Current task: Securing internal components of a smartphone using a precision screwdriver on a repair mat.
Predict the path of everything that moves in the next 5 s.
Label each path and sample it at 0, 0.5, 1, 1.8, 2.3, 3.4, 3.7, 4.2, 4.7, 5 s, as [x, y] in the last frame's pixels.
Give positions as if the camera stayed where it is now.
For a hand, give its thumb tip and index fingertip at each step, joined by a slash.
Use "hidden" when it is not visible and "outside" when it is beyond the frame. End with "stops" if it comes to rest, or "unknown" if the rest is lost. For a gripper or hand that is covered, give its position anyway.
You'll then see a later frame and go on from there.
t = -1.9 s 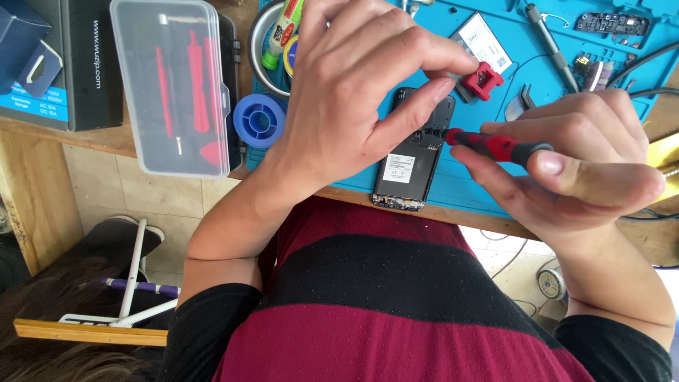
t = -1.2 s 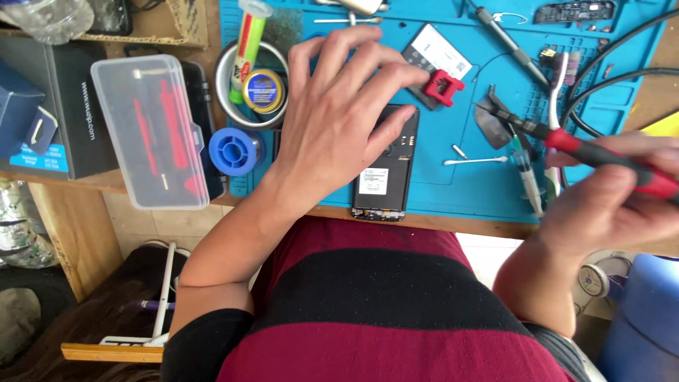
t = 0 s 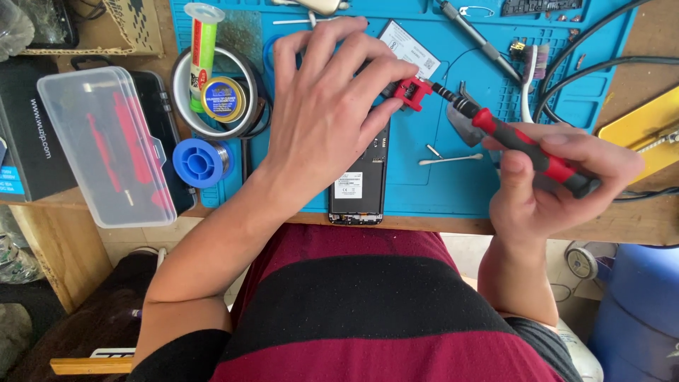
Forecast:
red and black precision screwdriver: [507, 136] [531, 155] [535, 169] [535, 175] [532, 185] [538, 202] [535, 202] stops
tiny screw: hidden [421, 106] [422, 120] [423, 129] [422, 136] [425, 154] stops
left hand: [398, 96]/[408, 68] [426, 118]/[419, 97] [424, 123]/[422, 113] [421, 127]/[421, 123] [423, 134]/[421, 126] [418, 148]/[425, 146] [420, 148]/[425, 146] [420, 143]/[424, 140] [423, 140]/[425, 139] [424, 141]/[414, 139]
right hand: [512, 158]/[563, 149] [555, 183]/[596, 164] [572, 198]/[605, 179] [575, 203]/[604, 186] [559, 207]/[598, 195] [577, 230]/[596, 208] [572, 227]/[589, 208] [564, 226]/[590, 216] [571, 228]/[588, 207] [570, 226]/[587, 204]

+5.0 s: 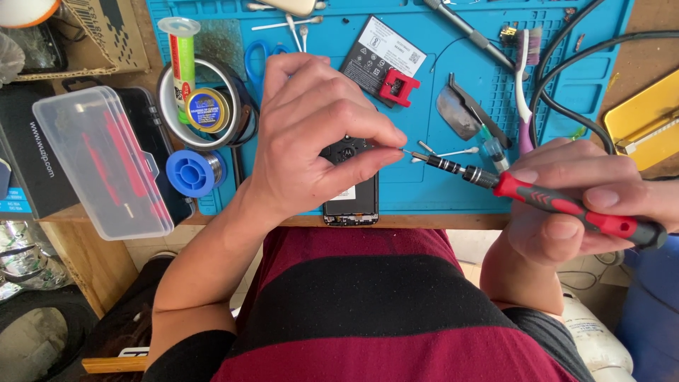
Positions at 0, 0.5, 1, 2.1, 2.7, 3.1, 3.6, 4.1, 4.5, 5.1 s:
red and black precision screwdriver: [528, 194] [535, 199] [508, 203] [515, 206] [513, 207] [515, 207] [514, 205] [516, 204] [524, 191] [522, 185]
tiny screw: [405, 151] [406, 164] [389, 168] [392, 170] [392, 171] [394, 171] [394, 172] [398, 170] [402, 166] [398, 162]
left hand: [403, 142]/[395, 139] [403, 161]/[397, 156] [385, 170]/[380, 159] [385, 171]/[384, 159] [385, 171]/[383, 157] [387, 172]/[385, 158] [390, 171]/[385, 159] [394, 166]/[389, 161] [399, 160]/[392, 157] [394, 162]/[386, 158]
right hand: [567, 222]/[587, 196] [575, 223]/[591, 200] [521, 233]/[559, 215] [539, 233]/[579, 217] [529, 233]/[556, 212] [536, 235]/[575, 218] [533, 240]/[591, 214] [547, 231]/[587, 206] [570, 219]/[597, 182] [571, 212]/[596, 175]

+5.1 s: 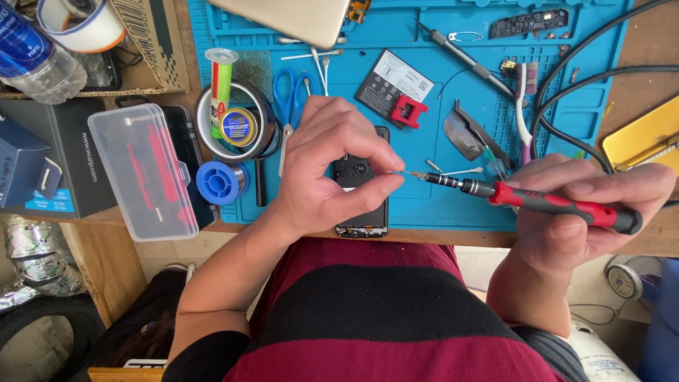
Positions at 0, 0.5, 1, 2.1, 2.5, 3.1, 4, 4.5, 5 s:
red and black precision screwdriver: [522, 198] [521, 201] [523, 205] [521, 209] [522, 212] [512, 218] [507, 228] stops
left hand: [402, 171]/[395, 167] [401, 166]/[396, 167] [403, 168]/[398, 168] [402, 174]/[397, 168] [405, 171]/[397, 166] [399, 173]/[394, 167] [390, 168]/[395, 173] stops
right hand: [567, 222]/[591, 190] [564, 221]/[591, 194] [568, 225]/[595, 199] [562, 233]/[590, 207] [563, 240]/[586, 211] [533, 243]/[546, 227] [534, 258]/[535, 229] [526, 259]/[501, 217] [529, 261]/[504, 216]

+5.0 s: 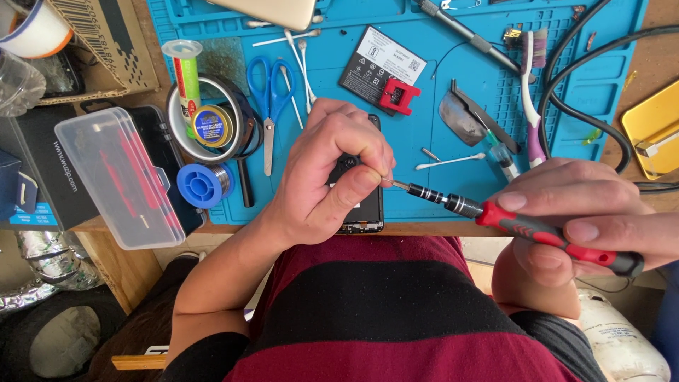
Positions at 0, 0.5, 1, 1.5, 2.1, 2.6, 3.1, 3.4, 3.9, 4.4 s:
red and black precision screwdriver: [511, 222] [510, 223] [511, 226] [514, 230] [519, 229] [517, 219] [520, 214] [515, 207] [512, 208] [510, 215]
tiny screw: [386, 180] [386, 181] [389, 179] [386, 186] [392, 190] [395, 178] [397, 172] [393, 172] [395, 191] [370, 194]
left hand: [370, 171]/[379, 170] [374, 169]/[380, 170] [376, 175]/[381, 167] [373, 186]/[382, 172] [387, 188]/[388, 176] [389, 163]/[393, 163] [391, 167]/[385, 145] [334, 165]/[332, 160] [365, 189]/[370, 177] [367, 193]/[366, 186]
right hand: [537, 256]/[509, 205] [537, 265]/[506, 206] [535, 268]/[510, 207] [547, 274]/[520, 216] [553, 272]/[526, 221] [543, 239]/[551, 226] [550, 243]/[536, 215] [549, 236]/[574, 210] [555, 226]/[576, 202] [556, 235]/[572, 210]

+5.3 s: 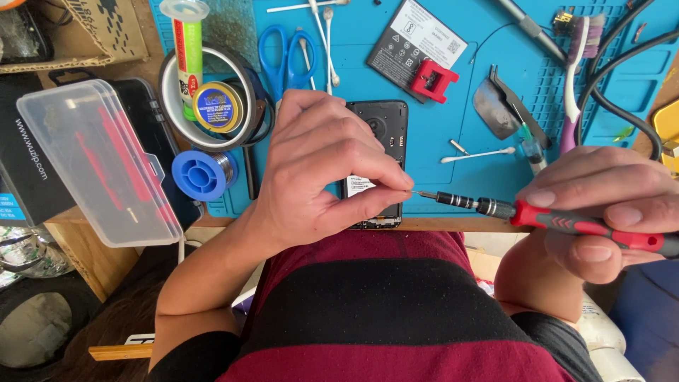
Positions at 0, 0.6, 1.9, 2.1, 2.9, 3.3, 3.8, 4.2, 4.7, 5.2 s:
red and black precision screwdriver: [544, 219] [536, 219] [600, 171] [556, 195] [468, 198] [445, 207] [391, 233] [383, 241] [398, 224] [379, 243]
tiny screw: [413, 191] [405, 190] [466, 121] [458, 153] hidden hidden hidden hidden hidden hidden
left hand: [412, 182]/[403, 181] [407, 183]/[400, 181] [335, 217]/[348, 225] [330, 211]/[344, 219] [343, 192]/[319, 208] [346, 190]/[322, 204] [377, 251]/[352, 200] [368, 222]/[384, 194] [375, 211]/[399, 184] [364, 194]/[389, 188]
right hand: [598, 249]/[614, 220] [569, 244]/[579, 228] [671, 224]/[638, 169] [598, 243]/[596, 187] [487, 238]/[481, 177] [520, 277]/[488, 189] [421, 268]/[431, 263] [398, 252]/[411, 251] [420, 240]/[431, 233] [396, 251]/[403, 248]

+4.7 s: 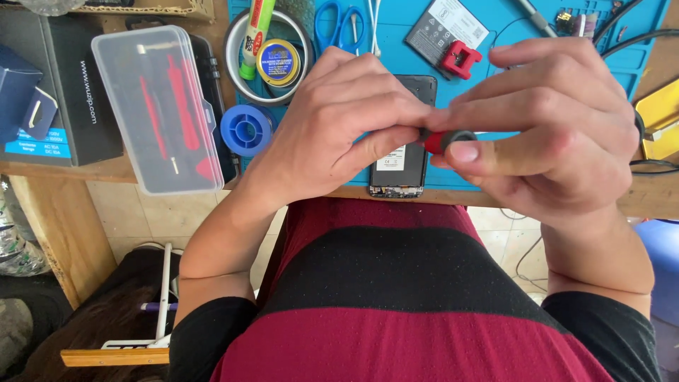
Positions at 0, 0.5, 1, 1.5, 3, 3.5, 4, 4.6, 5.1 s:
red and black precision screwdriver: [439, 140] [424, 153] [424, 149] [429, 138] [430, 149] [442, 138] [446, 134] [436, 155] [440, 141]
left hand: [419, 131]/[436, 115] [410, 118]/[425, 123] [416, 117]/[411, 118] [426, 148]/[417, 124] [429, 153]/[415, 127] [427, 144]/[426, 120] [379, 91]/[397, 91] [374, 90]/[394, 93] [372, 88]/[392, 91]
right hand: [460, 150]/[468, 146] [440, 158]/[445, 157] [445, 150]/[439, 150] [451, 141]/[463, 147] [457, 170]/[457, 161] [454, 150]/[471, 145] [433, 146]/[484, 141] [428, 165]/[437, 153] [433, 157]/[469, 152]

